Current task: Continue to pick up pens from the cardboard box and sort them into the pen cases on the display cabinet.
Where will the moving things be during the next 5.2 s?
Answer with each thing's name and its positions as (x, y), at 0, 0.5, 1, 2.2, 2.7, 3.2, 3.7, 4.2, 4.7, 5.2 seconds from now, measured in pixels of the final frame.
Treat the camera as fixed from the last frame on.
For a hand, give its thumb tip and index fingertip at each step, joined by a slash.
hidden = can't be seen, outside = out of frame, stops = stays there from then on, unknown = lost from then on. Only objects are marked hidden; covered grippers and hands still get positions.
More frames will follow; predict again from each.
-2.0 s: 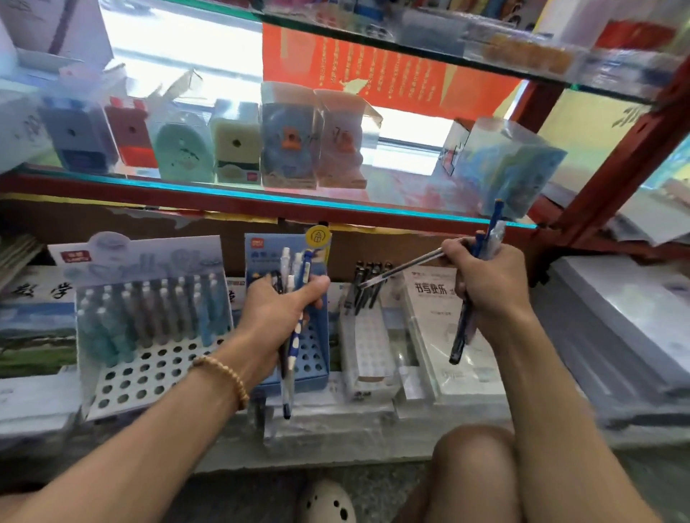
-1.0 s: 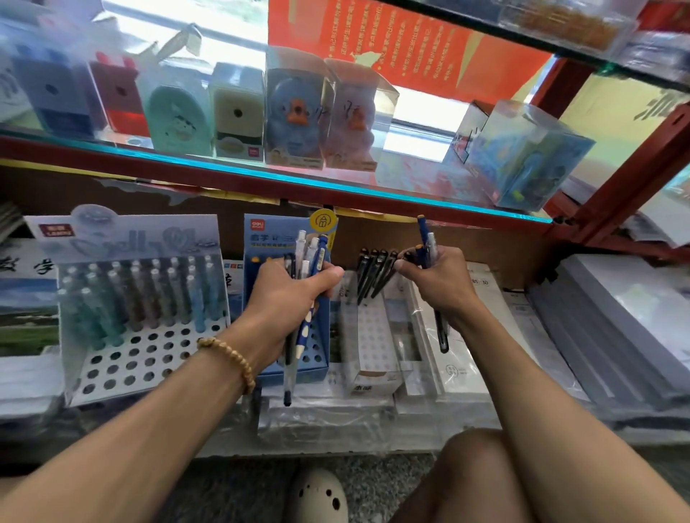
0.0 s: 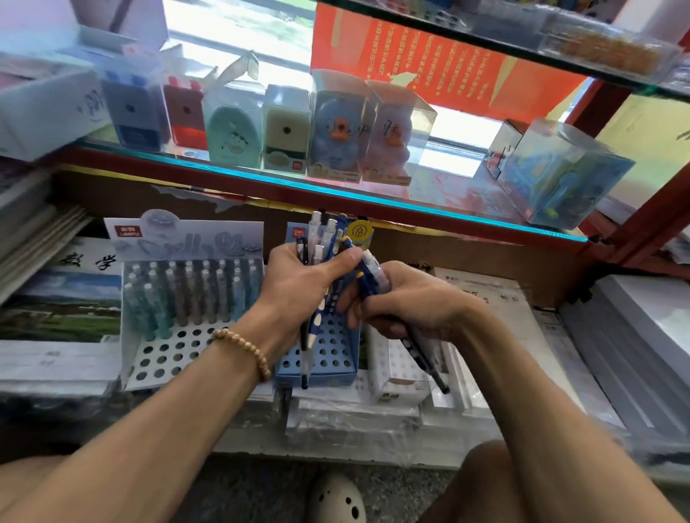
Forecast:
bunch of assorted pens: (315, 291) (235, 263) (265, 279) (249, 303) (247, 303) (247, 307) (251, 311) (286, 340) (278, 331) (251, 324)
blue spotted pencil: (336, 270) (289, 254) (316, 267) (337, 283) (331, 287) (323, 293) (319, 294) hidden hidden hidden
blue spotted pencil: (388, 307) (399, 304) (362, 276) hidden hidden hidden (386, 279) (371, 267) (356, 259) (331, 268)
black gel pen: (415, 347) (421, 339) (373, 316) (402, 314) (396, 315) (391, 315) (383, 302) (360, 301) (336, 295) (393, 288)
pale pink pen: (397, 304) (406, 295) (374, 270) (394, 278) (386, 281) (379, 287) (391, 267) (388, 275) (388, 288) (410, 262)
left hand: (357, 250)/(356, 264) (260, 205)/(256, 219) (309, 235)/(306, 242) (292, 261)/(288, 265) (292, 264)/(288, 266) (291, 268)/(288, 272) (296, 269)/(291, 274) (345, 310)/(340, 306) (328, 292)/(325, 290) (305, 295)/(302, 293)
right hand: (359, 313)/(345, 314) (351, 295)/(350, 301) (320, 259)/(325, 272) (356, 264)/(366, 278) (351, 270)/(354, 277) (341, 282)/(348, 285) (367, 244)/(354, 249) (383, 213)/(355, 218) (373, 230)/(359, 245) (365, 220)/(369, 236)

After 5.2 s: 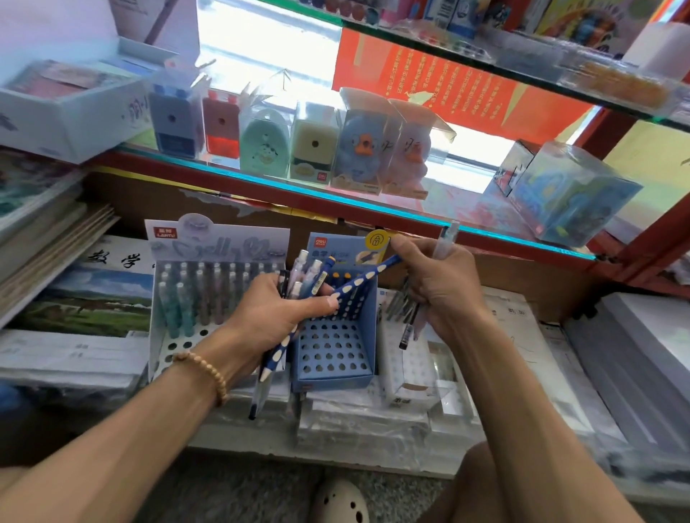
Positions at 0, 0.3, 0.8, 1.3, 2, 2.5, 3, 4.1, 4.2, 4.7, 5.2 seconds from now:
bunch of assorted pens: (284, 329) (271, 333) (220, 321) (220, 325) (222, 327) (277, 352) (279, 337) (318, 338) (321, 335) (339, 334) (334, 333)
blue spotted pencil: (359, 280) (347, 286) (344, 292) (322, 301) (312, 305) hidden hidden hidden hidden hidden hidden
black gel pen: (416, 302) (397, 309) (388, 307) (370, 311) (346, 316) (362, 293) (358, 272) (438, 262) (463, 269) (444, 295) (433, 294)
pale pink pen: (433, 278) (420, 284) (394, 280) (356, 302) (353, 298) (378, 283) (393, 304) (497, 285) (519, 289) (477, 299) (471, 292)
left hand: (334, 304)/(331, 302) (321, 308)/(319, 304) (268, 280)/(266, 281) (271, 285)/(267, 284) (272, 288)/(266, 287) (329, 319)/(323, 317) (323, 299)/(317, 295) (363, 297)/(361, 306) (362, 295)/(359, 302) (378, 300)/(376, 306) (374, 299)/(370, 304)
right hand: (393, 237)/(395, 252) (378, 251)/(381, 261) (349, 262)/(353, 269) (312, 283)/(320, 292) (317, 279)/(316, 286) (374, 239)/(353, 239) (353, 263)/(350, 276) (463, 245)/(470, 250) (487, 249)/(488, 253) (443, 280)/(448, 290) (433, 284)/(437, 288)

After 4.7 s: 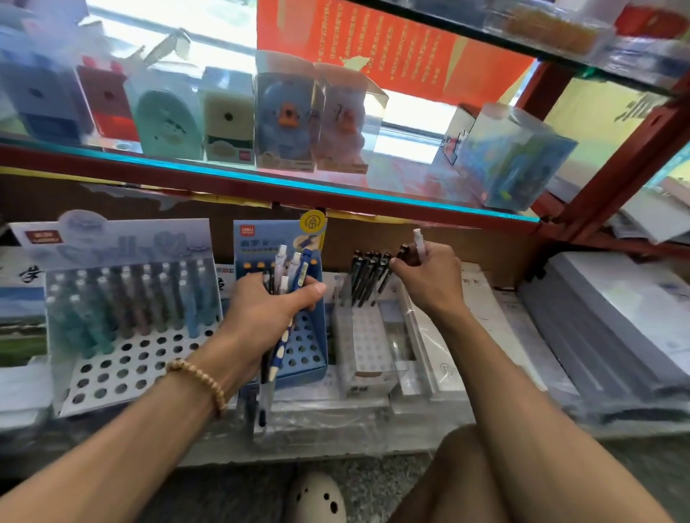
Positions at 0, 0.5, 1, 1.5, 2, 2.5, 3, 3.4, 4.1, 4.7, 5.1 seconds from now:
bunch of assorted pens: (277, 327) (274, 325) (268, 327) (235, 326) (18, 341) outside outside outside outside (111, 370) (134, 378)
black gel pen: (391, 270) (380, 270) (376, 280) (374, 288) hidden hidden hidden hidden hidden hidden hidden
pale pink pen: (427, 270) (420, 263) (411, 276) (395, 250) (255, 259) (127, 298) (107, 312) (111, 321) hidden hidden hidden
blue spotted pencil: hidden hidden hidden hidden hidden hidden hidden hidden (21, 396) (275, 268) (279, 287)
left hand: (318, 284)/(317, 290) (314, 283)/(311, 289) (310, 283)/(307, 288) (276, 276)/(274, 282) (81, 250)/(67, 269) outside outside outside (73, 327)/(83, 337) (152, 294)/(162, 310) (171, 296)/(185, 308)
right hand: (391, 254)/(397, 264) (382, 260)/(385, 263) (377, 275)/(379, 277) (397, 208)/(381, 217) (266, 204)/(246, 224) (135, 275)/(134, 275) (114, 293)/(110, 296) (107, 310)/(102, 316) (83, 277)/(74, 288) (293, 236)/(293, 235) (280, 265)/(281, 263)

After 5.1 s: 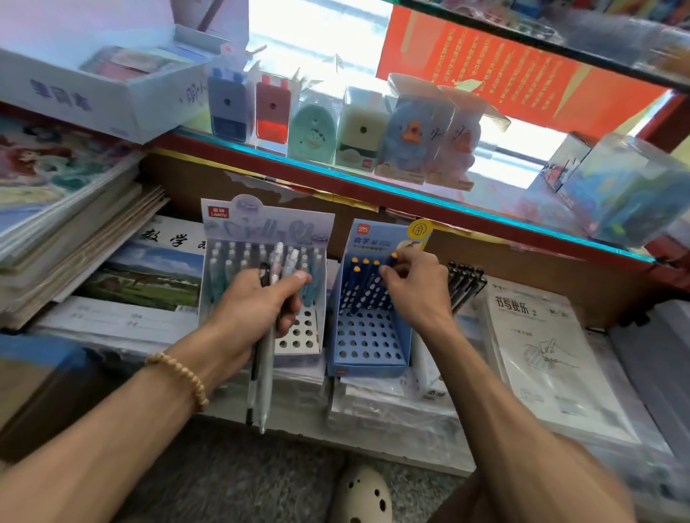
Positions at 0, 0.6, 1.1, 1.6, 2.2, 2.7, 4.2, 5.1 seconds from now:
bunch of assorted pens: (266, 334) (263, 338) (274, 347) (248, 349) (223, 337) (216, 326) (218, 319) (187, 327)
blue spotted pencil: (377, 283) (357, 294) hidden hidden hidden hidden hidden hidden
light blue pen: hidden hidden (306, 294) (325, 261) (344, 253) (320, 278) hidden (302, 294)
pale grey pen: hidden hidden hidden (245, 358) (222, 343) (218, 330) (303, 259) (306, 258)
left hand: (305, 273)/(307, 286) (307, 282)/(313, 291) (331, 299)/(327, 310) (307, 295)/(318, 299) (266, 271)/(272, 279) (237, 252)/(246, 264) (264, 262)/(272, 288) (206, 250)/(230, 271)
right hand: (383, 263)/(383, 262) (359, 282)/(362, 276) (309, 268)/(309, 284) (364, 219)/(344, 222) (376, 222)/(380, 220) (324, 258)/(331, 252) (295, 268)/(293, 262) (330, 234)/(331, 231)

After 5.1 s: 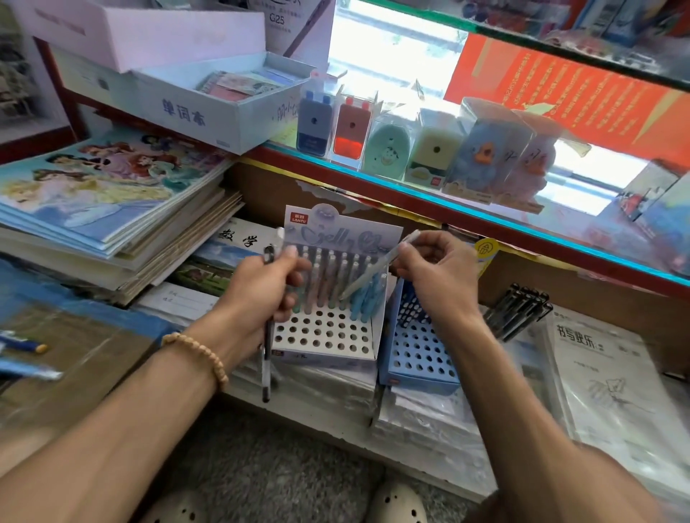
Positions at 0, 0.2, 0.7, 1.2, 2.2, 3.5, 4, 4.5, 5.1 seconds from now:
bunch of assorted pens: (270, 318) (262, 299) (262, 284) (277, 307) hidden hidden hidden hidden hidden
pale grey pen: (379, 265) (362, 281) (342, 288) (345, 286) (345, 286) hidden hidden hidden hidden
pale pink pen: hidden hidden (263, 275) (282, 301) (346, 266) (325, 280) (320, 284) hidden hidden
black gel pen: (267, 324) (263, 307) (264, 305) (262, 322) (232, 308) (252, 305) (263, 312) (357, 308) (565, 301)
left hand: (293, 250)/(309, 271) (269, 225)/(286, 250) (255, 214)/(281, 247) (312, 249)/(324, 277) (253, 231)/(267, 251) (282, 239)/(281, 239) (301, 259)/(291, 255) (385, 297)/(378, 284) (538, 325)/(535, 322)
right hand: (403, 246)/(404, 243) (376, 261)/(380, 258) (348, 275)/(347, 266) (345, 225)/(339, 248) (369, 236)/(381, 225) (333, 257)/(331, 253) (324, 233)/(323, 247) (404, 256)/(395, 264) (588, 271)/(609, 261)

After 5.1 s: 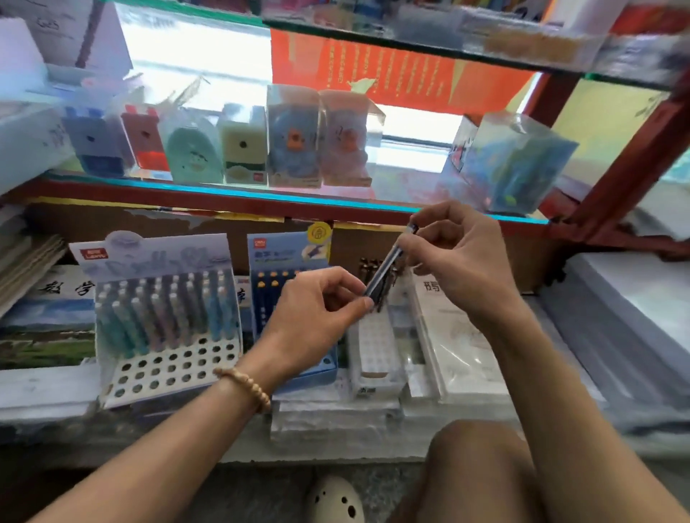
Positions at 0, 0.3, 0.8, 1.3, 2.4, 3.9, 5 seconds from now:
black gel pen: (386, 270) (419, 270) (391, 276) (382, 288) hidden hidden hidden
left hand: (371, 299)/(368, 297) (379, 343)/(374, 347) (360, 352)/(355, 357) (351, 358)/(343, 363) outside unknown
right hand: (397, 237)/(409, 224) (438, 238)/(448, 230) (396, 254)/(399, 244) (376, 275)/(376, 267) outside outside outside

